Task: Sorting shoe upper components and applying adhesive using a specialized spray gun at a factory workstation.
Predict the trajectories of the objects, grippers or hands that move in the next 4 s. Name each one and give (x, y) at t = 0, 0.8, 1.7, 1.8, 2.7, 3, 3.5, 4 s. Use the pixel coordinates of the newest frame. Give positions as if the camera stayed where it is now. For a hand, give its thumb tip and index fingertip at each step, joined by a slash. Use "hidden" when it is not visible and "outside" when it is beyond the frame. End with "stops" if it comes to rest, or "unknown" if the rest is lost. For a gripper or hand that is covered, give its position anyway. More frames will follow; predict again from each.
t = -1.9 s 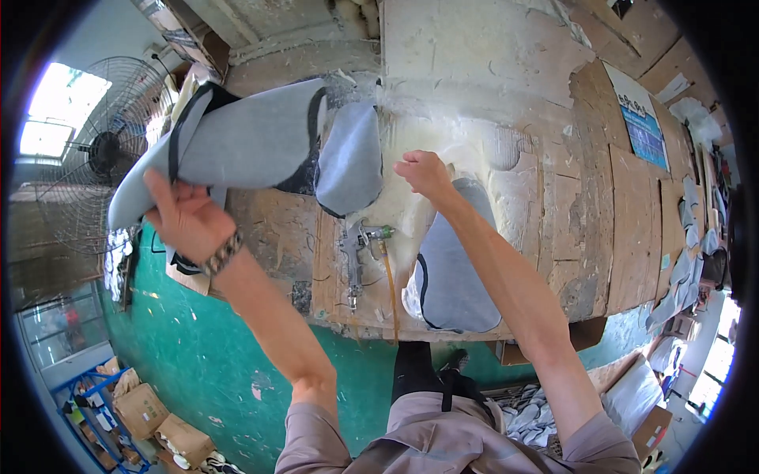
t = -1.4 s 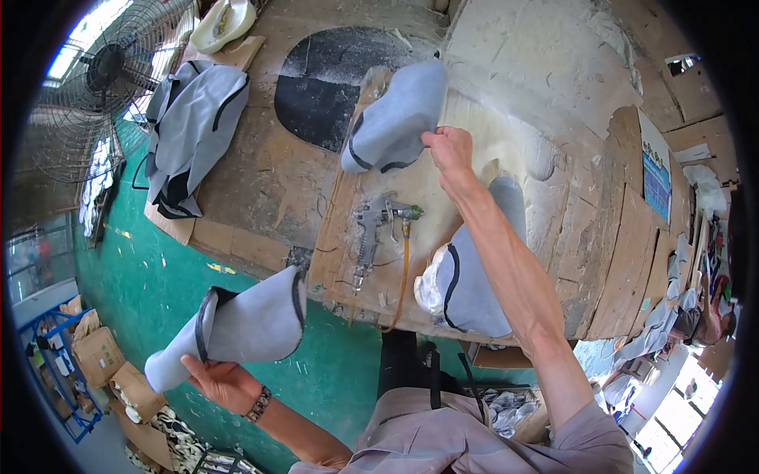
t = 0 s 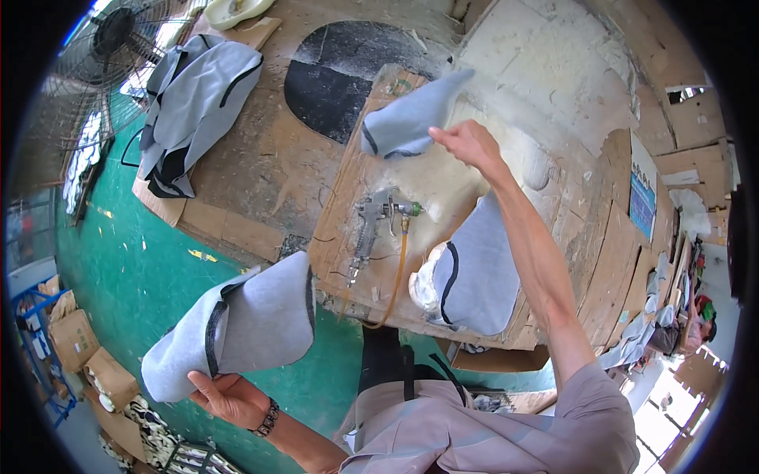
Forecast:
bunch of grey fabric shoe uppers with black trim: (231, 325) (227, 346) (273, 290) (302, 319) (547, 469) (531, 467) (520, 461) (484, 412)
grey fabric shoe upper with black trim: (409, 116) outside (631, 217) (668, 300) outside outside (462, 466) (448, 426)
left hand: (190, 383)/(183, 366) (194, 388)/(183, 379) (198, 373)/(191, 341) (222, 426)/(194, 370) (572, 464)/(572, 458) (552, 465)/(554, 460) (530, 462)/(533, 457) (490, 411)/(491, 404)
right hand: (433, 136)/(456, 153) outside (658, 194)/(646, 202) (684, 289)/(671, 288) outside outside outside (458, 418)/(457, 420)

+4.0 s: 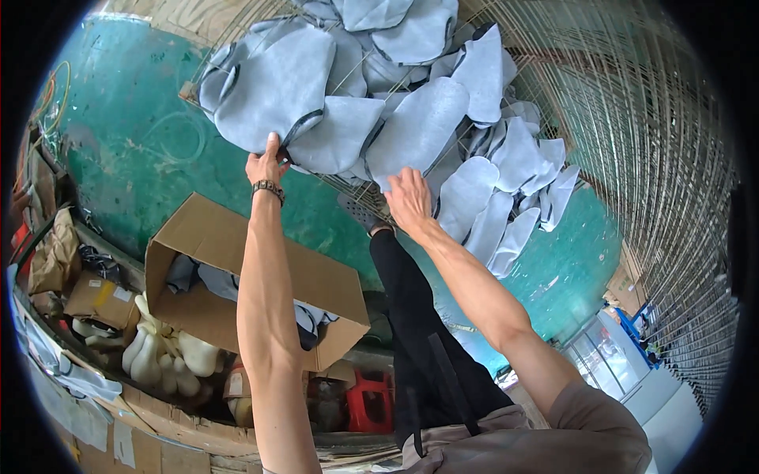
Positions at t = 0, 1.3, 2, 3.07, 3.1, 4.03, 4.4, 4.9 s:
left hand: (275, 132)/(270, 145) (246, 164)/(234, 167) (342, 352)/(337, 343) (494, 378)/(493, 377) (489, 378)/(489, 376) (429, 444)/(429, 436) (424, 463)/(420, 465) unknown
right hand: (390, 194)/(392, 179) (372, 181)/(373, 190) (422, 274)/(425, 272) (390, 422)/(393, 418) (387, 425)/(389, 421) (389, 435)/(390, 431) (419, 437)/(418, 432) (427, 455)/(418, 457)

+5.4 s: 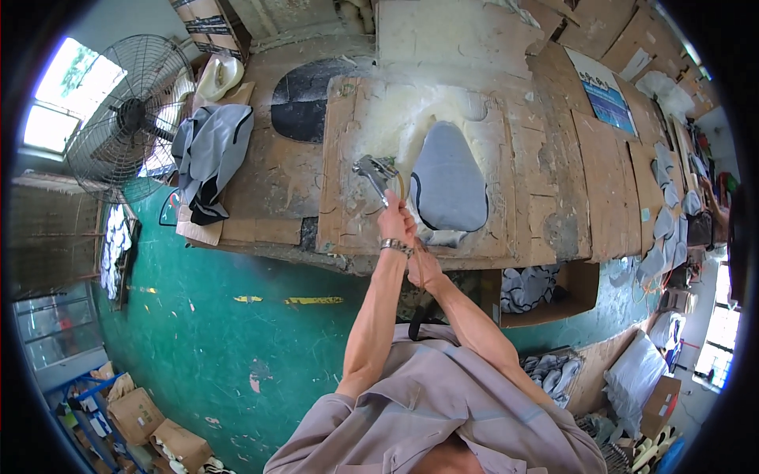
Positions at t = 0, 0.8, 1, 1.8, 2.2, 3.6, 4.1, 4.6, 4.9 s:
metal spray gun with green collar: (376, 175) (343, 246) (465, 276) (567, 377) (570, 401) (533, 414) (530, 403) (547, 422) (540, 436)
left hand: (386, 188)/(402, 206) (399, 306)/(401, 306) (487, 344)/(471, 326) (420, 217)/(446, 178) (424, 229)/(437, 172) (370, 290)/(364, 281) (345, 347)/(349, 349) (345, 308)/(344, 304) (343, 340)/(342, 336)
right hand: (411, 266)/(403, 237) (408, 289)/(406, 255) (485, 322)/(502, 270) (569, 392)/(590, 364) (571, 422)/(593, 385) (531, 436)/(544, 402) (535, 424)/(545, 387) (529, 439)/(557, 409) (519, 452)/(554, 419)

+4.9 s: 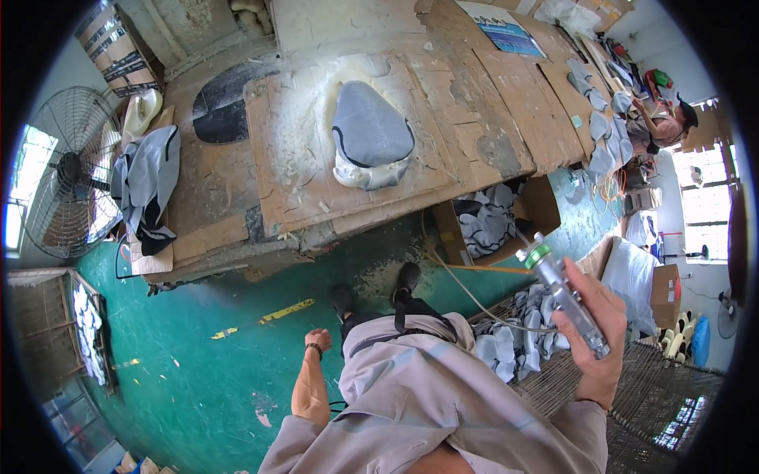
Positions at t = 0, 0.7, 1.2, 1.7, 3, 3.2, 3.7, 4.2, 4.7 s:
metal spray gun with green collar: (566, 296) (491, 364) (420, 430) (380, 335) (402, 398) (407, 406) (402, 344) (444, 330) (442, 389)
left hand: (325, 329)/(324, 326) (317, 304)/(316, 301) (312, 329)/(312, 328) (407, 431)/(421, 421) (302, 318)/(301, 306) (297, 308)/(295, 297) (427, 431)/(453, 433) (472, 409)/(503, 408) (338, 345)/(333, 326)
right hand: (554, 315)/(569, 261) (488, 377)/(510, 311) (434, 436)/(418, 397) (410, 373)/(404, 325) (416, 409)/(410, 352) (423, 419)/(417, 371) (428, 389)/(421, 337) (462, 368)/(466, 313) (456, 404)/(453, 351)

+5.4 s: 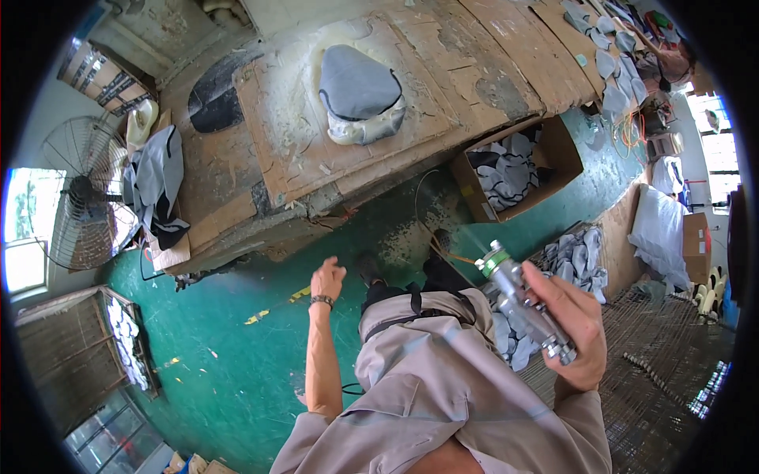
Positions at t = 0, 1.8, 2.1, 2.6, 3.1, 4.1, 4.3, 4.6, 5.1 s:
metal spray gun with green collar: (525, 302) (574, 99) (592, 119) (607, 144) (627, 162) (613, 116) (603, 115) (598, 121) (595, 126)
grey fabric shoe upper with black trim: (357, 83) (357, 83) (357, 83) (357, 83) (357, 83) (364, 32) outside outside (432, 20)
left hand: (342, 269)/(337, 260) (372, 264)/(369, 264) (370, 262)/(368, 261) (370, 248)/(366, 245) (340, 129)/(330, 118) (344, 14)/(337, 9) outside outside (435, 55)/(421, 31)
right hand: (536, 316)/(531, 264) (587, 126)/(565, 67) (600, 138)/(578, 85) (612, 151)/(591, 112) (636, 179)/(616, 125) (636, 148)/(607, 92) (618, 141)/(597, 93) (608, 144)/(596, 100) (598, 143)/(591, 105)

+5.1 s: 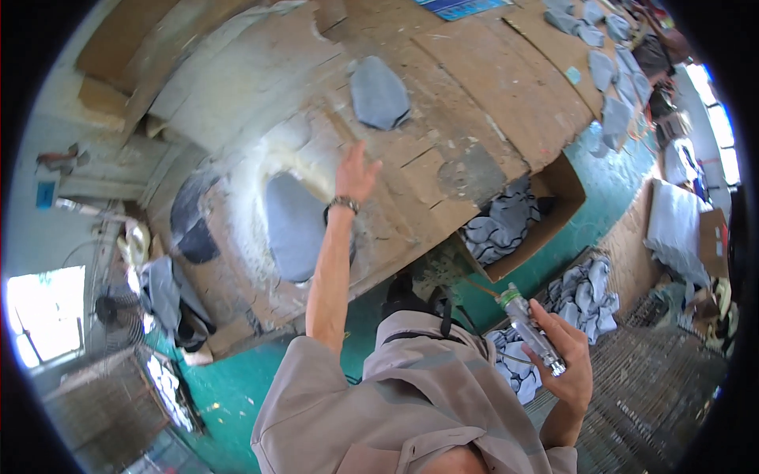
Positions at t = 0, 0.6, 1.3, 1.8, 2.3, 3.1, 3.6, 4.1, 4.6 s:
metal spray gun with green collar: (531, 329) (544, 386) (504, 441) outside outside outside outside outside outside
left hand: (378, 166)/(358, 137) (338, 254)/(298, 223) (324, 264)/(277, 233) (347, 352)/(343, 347) (340, 362)/(342, 360) (338, 363)/(341, 361) (334, 361)/(337, 359) (339, 362)/(341, 362) (351, 365)/(350, 362)
right hand: (528, 349)/(535, 301) (543, 402)/(543, 366) (503, 447)/(511, 420) outside outside outside outside outside outside/(441, 472)

